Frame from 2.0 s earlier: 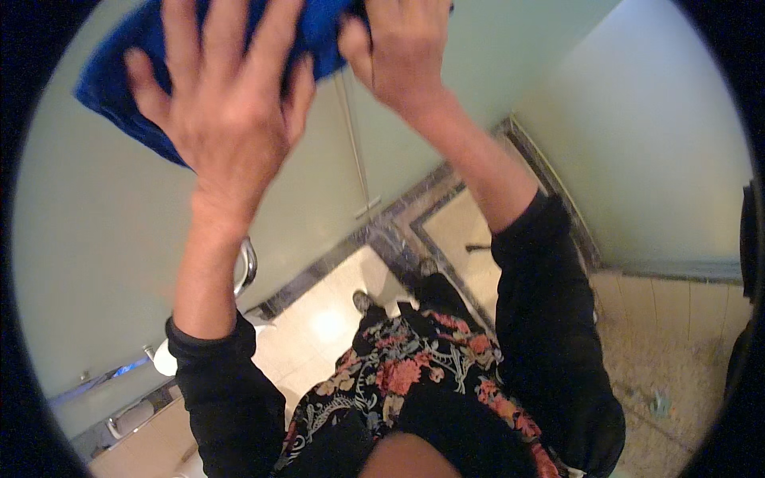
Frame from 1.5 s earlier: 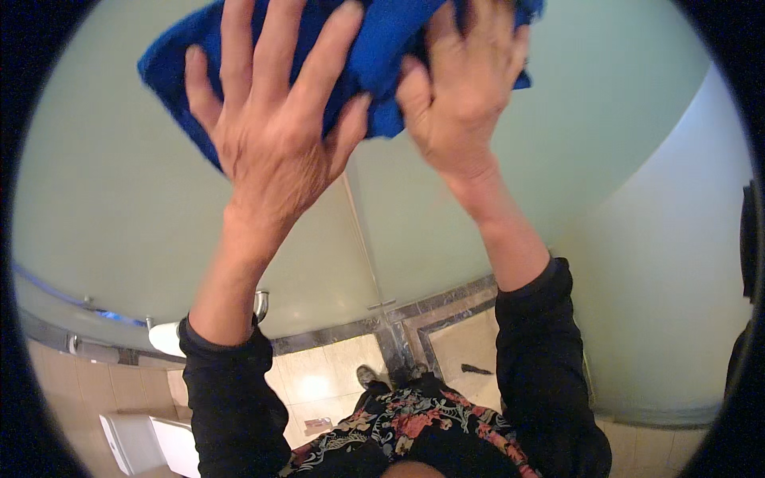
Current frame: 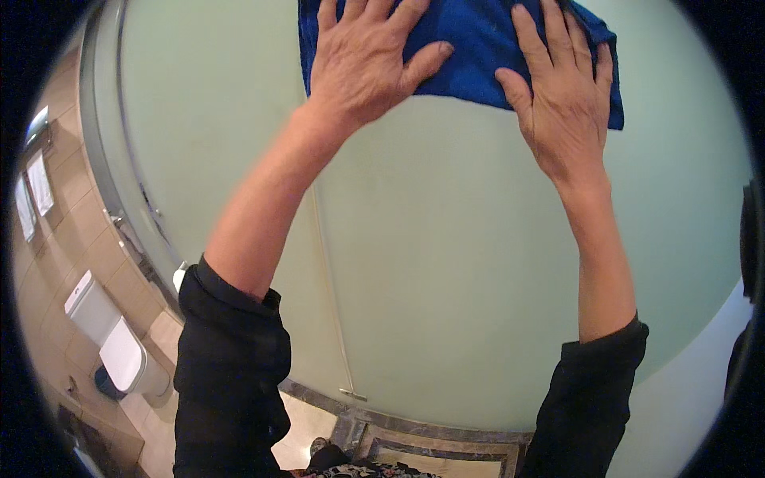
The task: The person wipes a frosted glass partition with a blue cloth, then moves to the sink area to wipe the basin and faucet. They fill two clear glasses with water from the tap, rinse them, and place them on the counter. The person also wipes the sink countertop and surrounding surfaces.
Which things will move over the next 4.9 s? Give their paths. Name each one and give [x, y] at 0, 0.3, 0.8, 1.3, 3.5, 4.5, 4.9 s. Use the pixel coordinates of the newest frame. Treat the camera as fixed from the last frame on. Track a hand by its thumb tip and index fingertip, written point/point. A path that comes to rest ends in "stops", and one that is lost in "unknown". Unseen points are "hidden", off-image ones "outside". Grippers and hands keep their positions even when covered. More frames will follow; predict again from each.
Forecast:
blue cloth: [464, 48] [464, 165] [477, 29] [518, 78] hidden [420, 256] [424, 316]
left hand: [446, 54]/outside [445, 189]/[449, 123] [456, 28]/outside [499, 101]/[507, 33] unknown
right hand: [509, 76]/[526, 18] [493, 202]/[505, 142] [514, 59]/[528, 2] [551, 106]/[566, 51] unknown

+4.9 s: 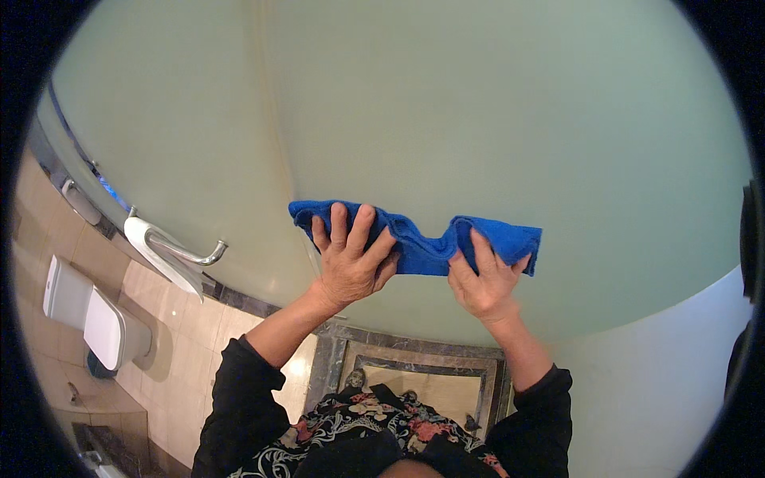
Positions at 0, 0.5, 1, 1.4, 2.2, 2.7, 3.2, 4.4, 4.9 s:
blue cloth: [417, 243] [528, 207] [616, 171] [575, 254] [622, 260] [641, 253] [679, 227] [547, 284] [527, 275]
right hand: [455, 261]/[449, 250] [551, 231]/[572, 206] [635, 204]/[662, 181] [588, 261]/[608, 242] [626, 270]/[647, 255] [643, 266]/[669, 253] [679, 239]/[702, 228] [559, 293]/[574, 278] [547, 285]/[566, 269]

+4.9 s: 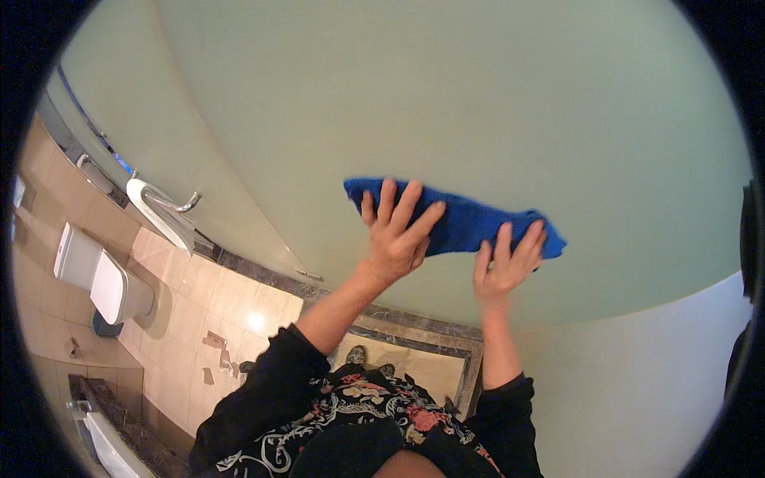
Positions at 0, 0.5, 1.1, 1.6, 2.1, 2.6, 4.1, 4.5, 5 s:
blue cloth: [454, 222] [474, 136] [470, 160] [463, 187] [458, 181] [463, 205] [451, 242] [514, 178] [557, 204]
left hand: [423, 222]/[443, 202] [428, 130]/[451, 101] [416, 149]/[433, 137] [441, 200]/[441, 168] [451, 188]/[422, 144] [457, 219]/[444, 174] [426, 251]/[439, 229] [484, 201]/[497, 158] [532, 240]/[550, 200]
right hand: [489, 242]/[507, 221] [538, 177]/[563, 149] [539, 200]/[552, 185] [539, 220]/[552, 202] [487, 226]/[536, 198] [479, 223]/[508, 207] [459, 251]/[484, 233] [532, 205]/[588, 189] [563, 221]/[619, 219]

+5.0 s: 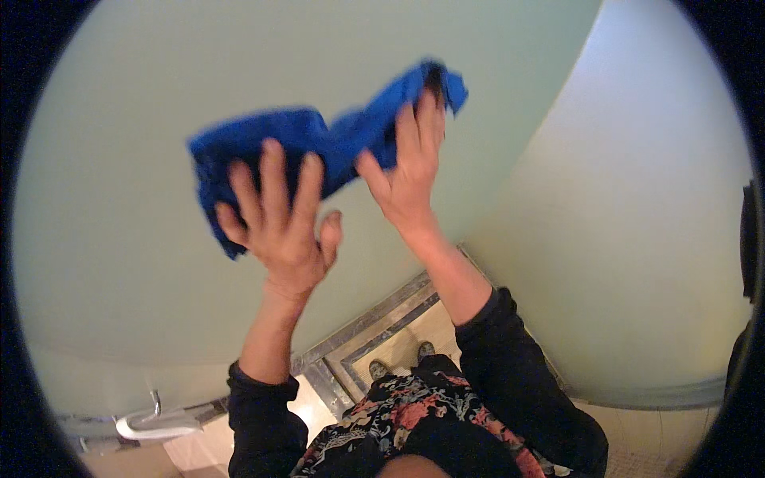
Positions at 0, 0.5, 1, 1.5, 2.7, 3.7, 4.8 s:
blue cloth: [325, 152] [406, 168] [465, 111] [511, 42] [548, 14] outside outside
left hand: [334, 204]/[312, 158] [393, 201]/[388, 166] [446, 140]/[458, 102] [508, 82]/[524, 45] [543, 41]/[559, 11] unknown
right hand: [352, 154]/[401, 94] [415, 171]/[445, 126] [475, 119]/[498, 88] [520, 57]/[548, 39] [560, 16]/[571, 5] outside outside

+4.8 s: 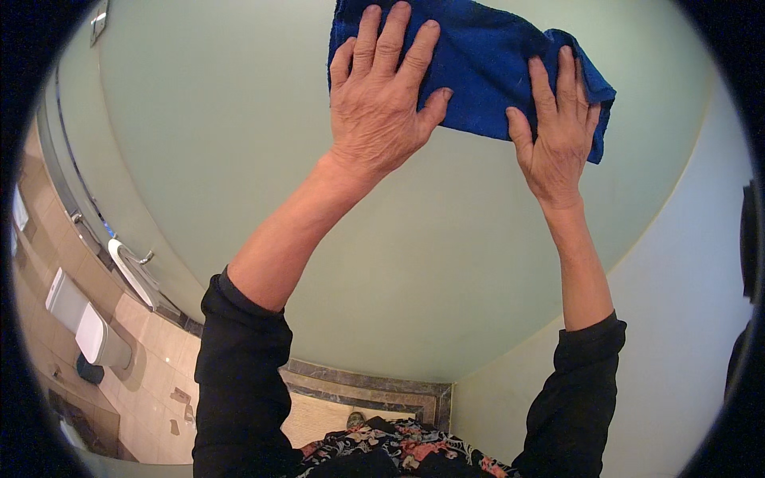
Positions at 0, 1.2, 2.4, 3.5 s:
blue cloth: [472, 74] [455, 68] [480, 95] [475, 106]
left hand: [443, 87]/[442, 25] [431, 82]/[412, 40] [467, 63]/[447, 45] [476, 77]/[452, 56]
right hand: [510, 106]/[531, 58] [504, 111]/[521, 63] [539, 126]/[552, 90] [521, 140]/[535, 101]

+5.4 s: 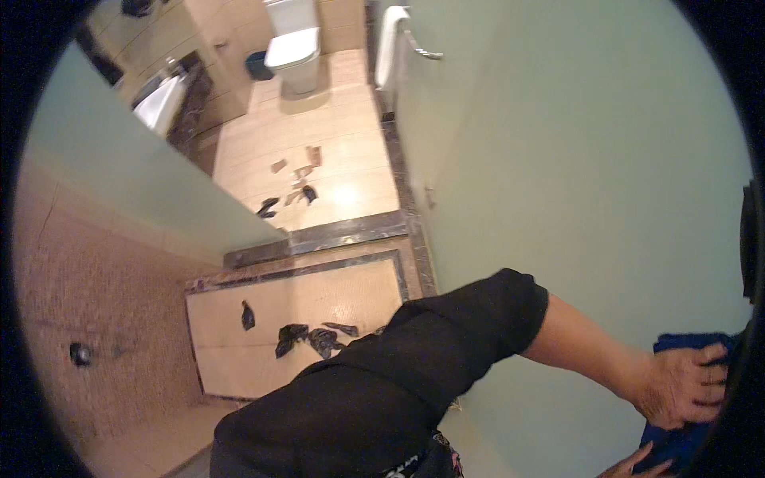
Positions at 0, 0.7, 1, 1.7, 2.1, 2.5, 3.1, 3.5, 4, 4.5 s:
blue cloth: [684, 406] [665, 462] hidden hidden outside outside [629, 448] [588, 401] [658, 294] [586, 254]

